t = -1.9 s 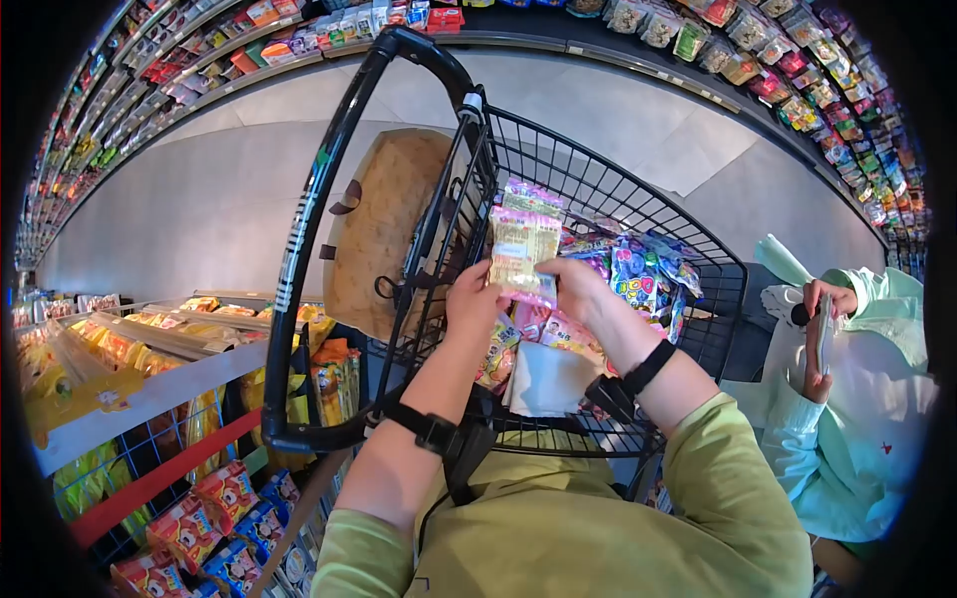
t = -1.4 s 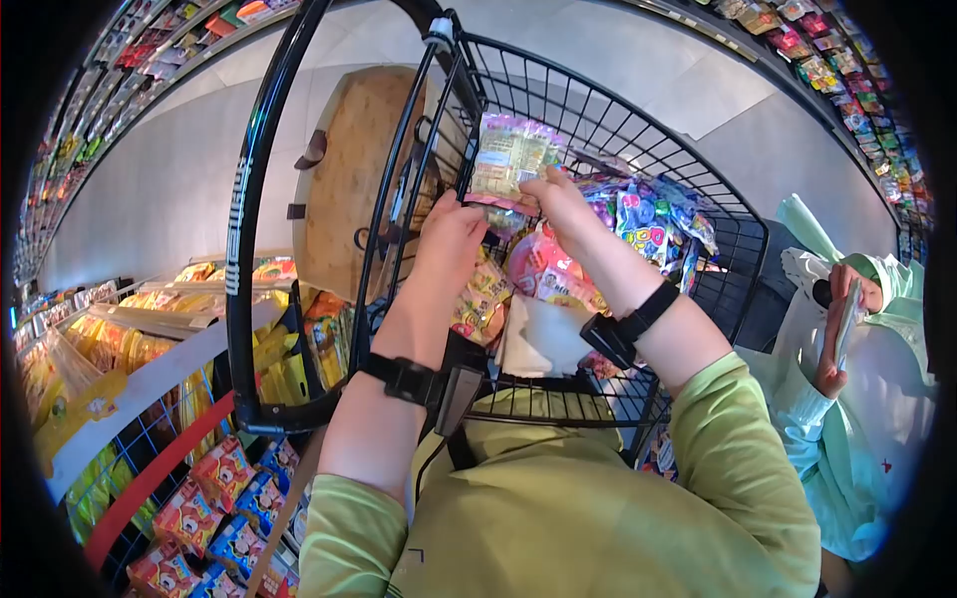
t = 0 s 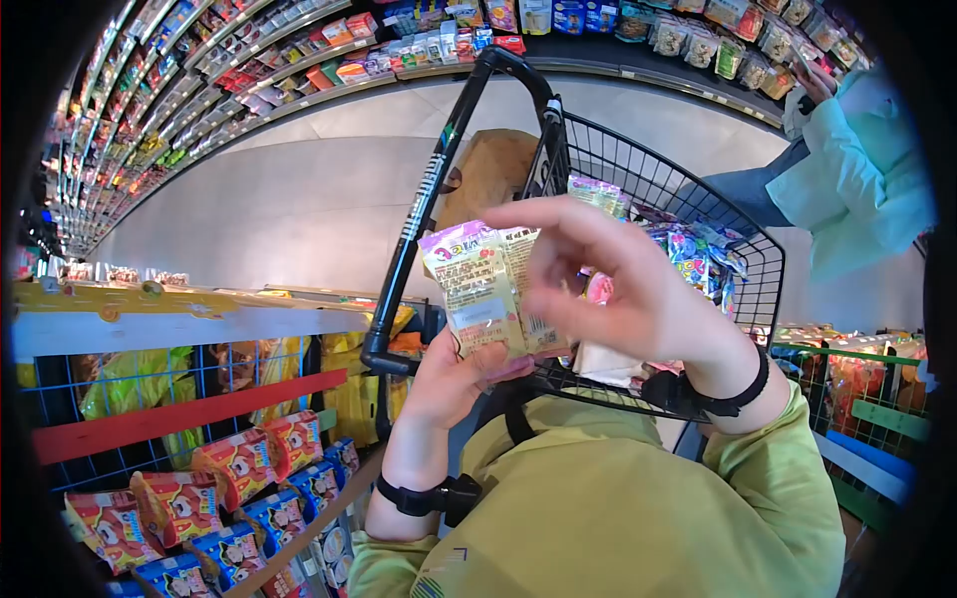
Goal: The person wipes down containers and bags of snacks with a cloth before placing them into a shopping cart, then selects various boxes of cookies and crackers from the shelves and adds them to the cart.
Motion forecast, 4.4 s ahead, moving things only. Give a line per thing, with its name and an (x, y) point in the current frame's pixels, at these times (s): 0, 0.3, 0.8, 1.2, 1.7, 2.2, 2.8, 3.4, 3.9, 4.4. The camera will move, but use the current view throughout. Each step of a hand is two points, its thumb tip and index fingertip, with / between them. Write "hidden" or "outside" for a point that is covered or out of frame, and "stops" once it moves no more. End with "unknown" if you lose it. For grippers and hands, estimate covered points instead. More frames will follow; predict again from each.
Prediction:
pink and yellow QQ candy bag: (490, 293) (480, 297) (501, 307) (520, 307) (570, 291) (593, 214) (592, 201) stops
pink and yellow QQ candy bag: hidden hidden hidden hidden hidden (577, 297) (567, 300) (580, 257) (562, 285) (568, 293)
left hand: (500, 345)/(504, 304) (483, 358)/(480, 313) (504, 363)/(500, 313) (524, 357)/(524, 315) (554, 327)/(546, 311) (581, 231)/(581, 227) (563, 316)/(554, 317) (564, 307)/(553, 255) (556, 349)/(549, 298) (547, 358)/(554, 305)
right hand: (532, 304)/(501, 220) (523, 340)/(518, 312) (539, 337)/(526, 313) (560, 335)/(545, 309) (594, 308)/(591, 310) (611, 227)/(607, 225) (577, 296)/(584, 291) (595, 266)/(587, 261) (605, 305)/(593, 289) (614, 315)/(601, 298)

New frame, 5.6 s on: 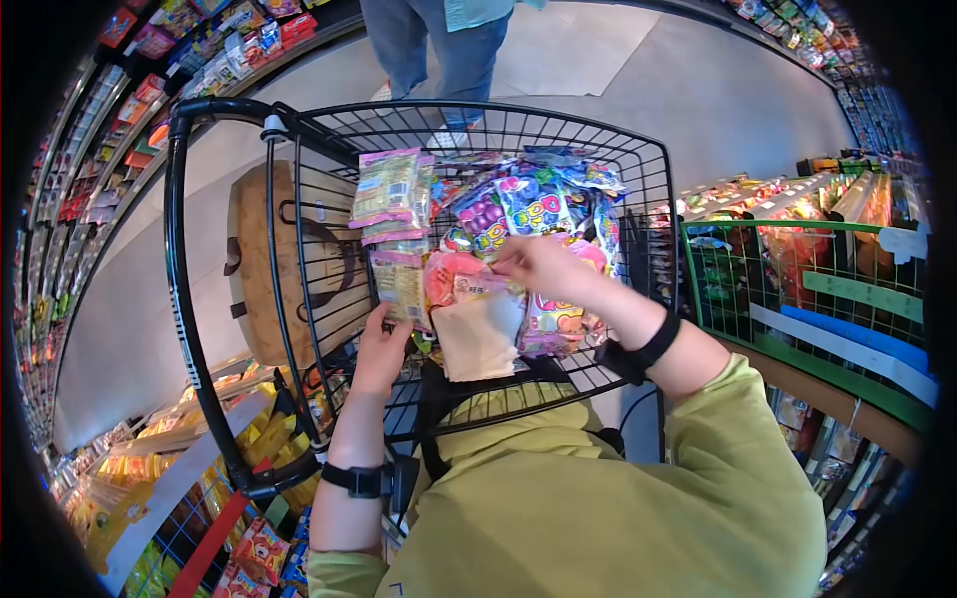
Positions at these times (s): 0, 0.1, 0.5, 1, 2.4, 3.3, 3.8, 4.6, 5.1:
pink and yellow QQ candy bag: (556, 318) (556, 318) (569, 316) (472, 376) (261, 507) (396, 279) (404, 280) (404, 280) hidden
pink and yellow QQ candy bag: hidden hidden hidden hidden hidden hidden (552, 324) (563, 413) (291, 502)
left hand: (410, 321)/(393, 302) (426, 322)/(412, 302) (539, 333)/(525, 299) (472, 404)/(432, 333) (262, 515)/(288, 463) (409, 328)/(384, 305) (539, 323)/(532, 292) (524, 425)/(493, 344) (333, 500)/(332, 440)
right hand: (505, 272)/(501, 262) (554, 259)/(554, 246) (567, 296)/(572, 276) (477, 318)/(464, 308) (346, 515)/(307, 462) (415, 314)/(414, 296) (564, 305)/(563, 295) (554, 327)/(537, 315) (407, 444)/(390, 395)

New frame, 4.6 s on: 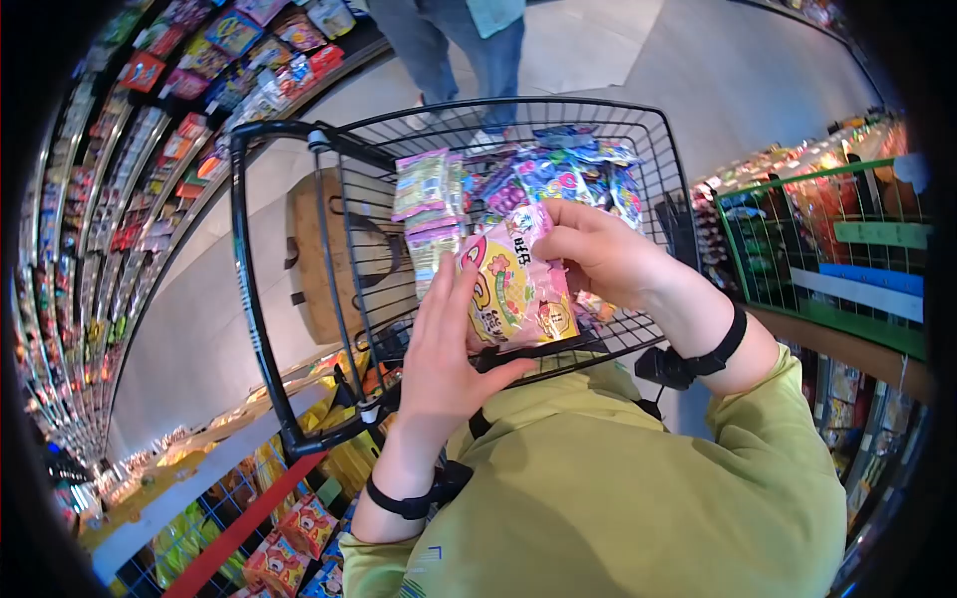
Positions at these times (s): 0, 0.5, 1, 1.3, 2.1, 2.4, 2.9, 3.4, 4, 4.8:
pink and yellow QQ candy bag: (516, 284) (311, 380) (286, 448) (280, 449) (428, 261) (434, 257) (458, 252) (458, 252) hidden hidden
pink and yellow QQ candy bag: hidden hidden hidden hidden hidden hidden (606, 284) (594, 277) (398, 262) (386, 343)
left hand: (527, 349)/(485, 266) (355, 410)/(362, 362) (352, 461)/(361, 410) (346, 459)/(353, 408) (441, 299)/(414, 267) (442, 297)/(423, 273) (604, 300)/(598, 275) (578, 266)/(577, 242) (405, 331)/(393, 298) (365, 431)/(360, 375)
right hand: (532, 246)/(521, 241) (410, 338)/(405, 311) (372, 406)/(369, 389) (357, 408)/(356, 393) (442, 262)/(452, 263) (458, 258)/(465, 245) (628, 269)/(621, 261) (623, 272)/(628, 262) (439, 269)/(444, 277) (400, 385)/(379, 357)

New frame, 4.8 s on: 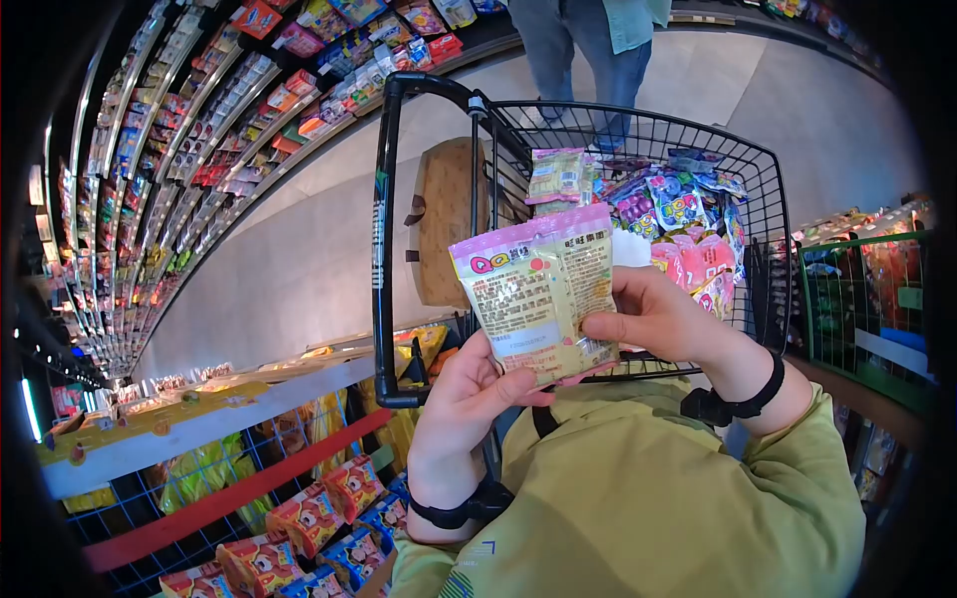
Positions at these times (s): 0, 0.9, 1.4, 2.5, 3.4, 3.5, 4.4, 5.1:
pink and yellow QQ candy bag: (541, 300) (553, 240) (560, 235) (556, 238) (556, 238) (556, 238) (556, 238) hidden
pink and yellow QQ candy bag: hidden hidden (721, 297) (689, 289) (559, 346) (555, 347) (566, 362) (565, 247)
left hand: (528, 373)/(526, 318) (560, 281)/(537, 246) (600, 272)/(584, 242) (675, 303)/(672, 292) (520, 351)/(535, 342) (516, 355)/(531, 345) (513, 370)/(528, 356) (554, 290)/(532, 272)
right hand: (587, 326)/(559, 300) (565, 254)/(571, 253) (713, 231)/(714, 232) (715, 292)/(713, 328) (572, 349)/(555, 341) (563, 354)/(551, 343) (573, 374)/(558, 363) (577, 268)/(571, 259)

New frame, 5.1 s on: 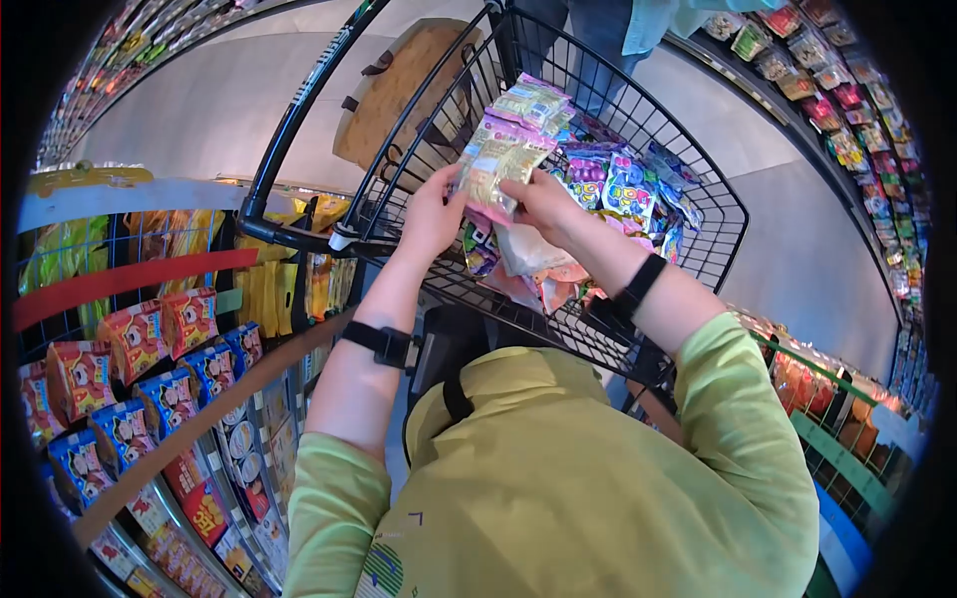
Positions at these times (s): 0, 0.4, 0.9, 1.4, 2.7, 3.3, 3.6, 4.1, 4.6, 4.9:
pink and yellow QQ candy bag: hidden hidden hidden hidden (303, 438) (219, 472) (218, 487) (219, 484) (220, 479) (170, 488)
white cloth: (529, 248) (529, 248) (538, 220) (640, 214) (277, 394) (278, 447) (288, 418) (262, 454) (282, 443) (217, 413)
left hand: (465, 193)/(453, 166) (482, 200)/(470, 172) (499, 248)/(495, 230) (544, 253)/(526, 215) (261, 428)/(270, 403) (208, 483)/(209, 459) (206, 497)/(205, 472) (208, 496)/(213, 469) (211, 482)/(205, 462) (204, 519)/(175, 495)
right hand: (499, 184)/(499, 176) (517, 170)/(525, 157) (548, 243)/(541, 230) (648, 214)/(651, 192) (272, 453)/(230, 451) (271, 511)/(257, 519) (274, 487)/(259, 492) (258, 513)/(231, 522) (237, 504)/(214, 468) (201, 504)/(181, 482)

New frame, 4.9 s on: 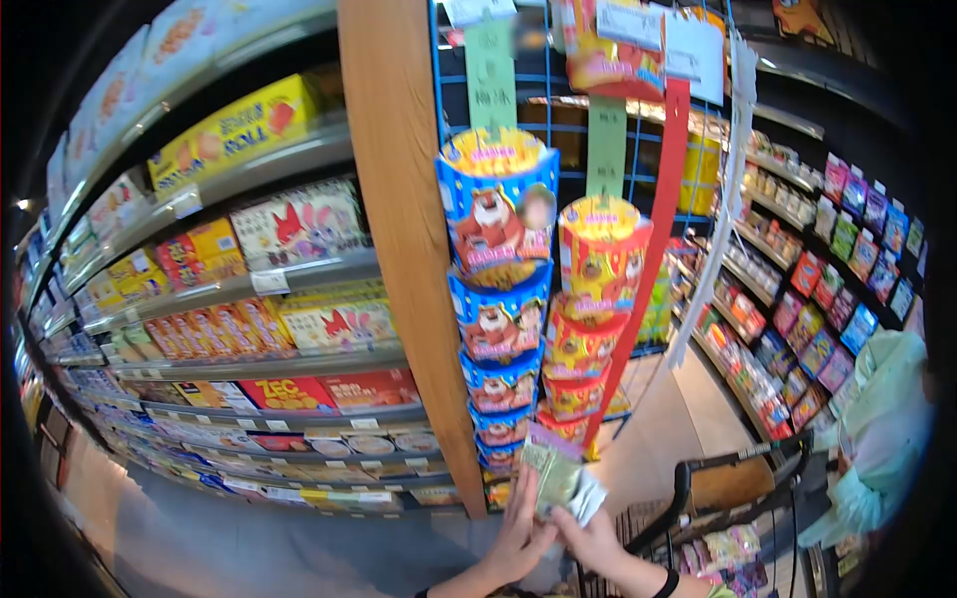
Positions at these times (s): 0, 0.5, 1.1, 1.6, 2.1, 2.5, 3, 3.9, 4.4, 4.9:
pink and yellow QQ candy bag: (549, 471) (519, 518) (540, 487) (598, 481) (623, 482) (630, 504) (622, 501) (609, 506) (602, 515) (601, 515)
white cloth: (583, 496) (529, 492) (538, 521) (736, 512) (692, 577) stops
long red hanging display strip: (653, 254) (653, 254) (653, 254) (653, 254) (653, 254) (653, 254) (595, 306) (606, 362) (600, 376) (615, 387)
left hand: (556, 523)/(530, 473) (493, 522)/(520, 502) (491, 514)/(526, 496) (572, 522)/(603, 472) (611, 517)/(624, 482) (610, 537)/(610, 508) (599, 450)/(578, 442) (602, 474)/(604, 477) (599, 492)/(598, 487) (600, 494)/(601, 493)
right hand: (555, 514)/(556, 484) (545, 529)/(519, 497) (568, 556)/(530, 527) (752, 495)/(751, 479) (709, 562)/(720, 556) (652, 495)/(645, 487) (634, 498)/(631, 494) (621, 491)/(618, 497) (606, 501)/(609, 505) (606, 502)/(611, 506)

